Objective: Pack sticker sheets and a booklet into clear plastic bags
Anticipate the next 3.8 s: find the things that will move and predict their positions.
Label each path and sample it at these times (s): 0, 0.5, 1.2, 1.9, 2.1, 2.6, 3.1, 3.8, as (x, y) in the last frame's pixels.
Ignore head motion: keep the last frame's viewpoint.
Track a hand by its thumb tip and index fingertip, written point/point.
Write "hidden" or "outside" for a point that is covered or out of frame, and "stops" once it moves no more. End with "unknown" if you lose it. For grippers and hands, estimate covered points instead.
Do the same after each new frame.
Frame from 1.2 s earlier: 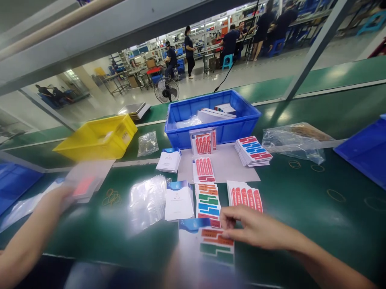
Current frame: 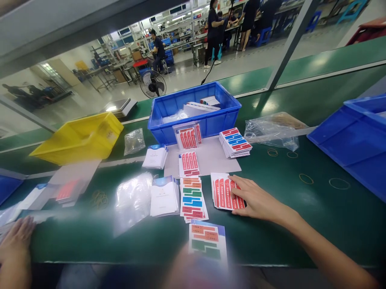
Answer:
white booklet with blue top edge: (220, 250) (219, 250) (219, 250) (220, 252) (206, 260) (206, 238) (208, 244) (212, 233)
red sticker sheet: (229, 194) (229, 194) (229, 194) (231, 191) (209, 231) (209, 238) (208, 244) (209, 236)
left hand: (203, 251)/(205, 230) (201, 250)/(204, 237) (200, 248)/(203, 243) (199, 246)/(204, 244) (188, 239)/(204, 246) (198, 254)/(212, 244) (163, 219)/(161, 217) (137, 213)/(140, 217)
right hand: (235, 211)/(236, 200) (234, 208)/(234, 200) (229, 208)/(228, 188) (236, 199)/(228, 197) (220, 257)/(206, 251) (216, 235)/(211, 212) (210, 244)/(206, 247) (215, 233)/(214, 214)

